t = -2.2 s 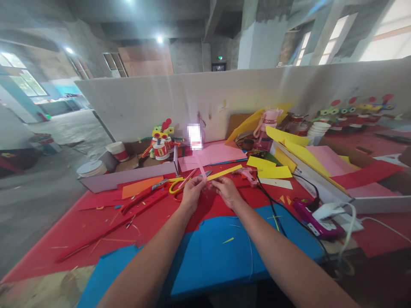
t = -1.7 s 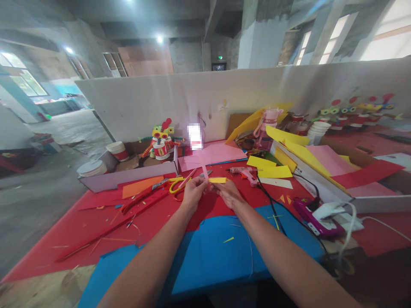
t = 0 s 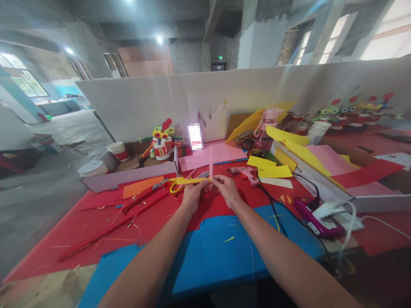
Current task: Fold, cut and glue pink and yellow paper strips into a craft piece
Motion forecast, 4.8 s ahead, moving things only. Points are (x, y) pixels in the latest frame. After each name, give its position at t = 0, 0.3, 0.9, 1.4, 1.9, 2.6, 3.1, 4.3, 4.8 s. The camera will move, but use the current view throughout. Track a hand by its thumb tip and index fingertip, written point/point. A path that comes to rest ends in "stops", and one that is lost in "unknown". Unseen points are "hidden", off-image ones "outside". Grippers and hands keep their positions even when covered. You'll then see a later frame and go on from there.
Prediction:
left hand: (210, 180)/(207, 181) (210, 180)/(207, 181) (210, 180)/(208, 182) (212, 181)/(209, 182) (210, 180)/(209, 178) (207, 177)/(204, 179) (194, 170)/(193, 172) (210, 180)/(207, 183) (211, 181)/(207, 184)

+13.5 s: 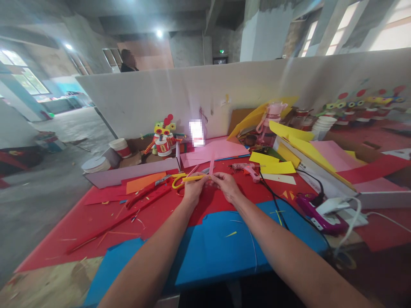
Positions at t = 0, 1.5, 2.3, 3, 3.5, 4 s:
joined pink and yellow paper strips: (210, 175) (209, 175) (207, 174) (209, 175) (202, 174) (200, 182)
white charging cable: (358, 214) (358, 214) (358, 214) (293, 146) (268, 119) (264, 161)
left hand: (211, 176)/(207, 178) (211, 177)/(208, 180) (211, 176)/(208, 177) (212, 176)/(209, 179) (207, 174)/(204, 178) (204, 181)/(200, 186)
right hand: (210, 176)/(211, 178) (209, 177)/(212, 178) (227, 231)/(227, 234) unknown

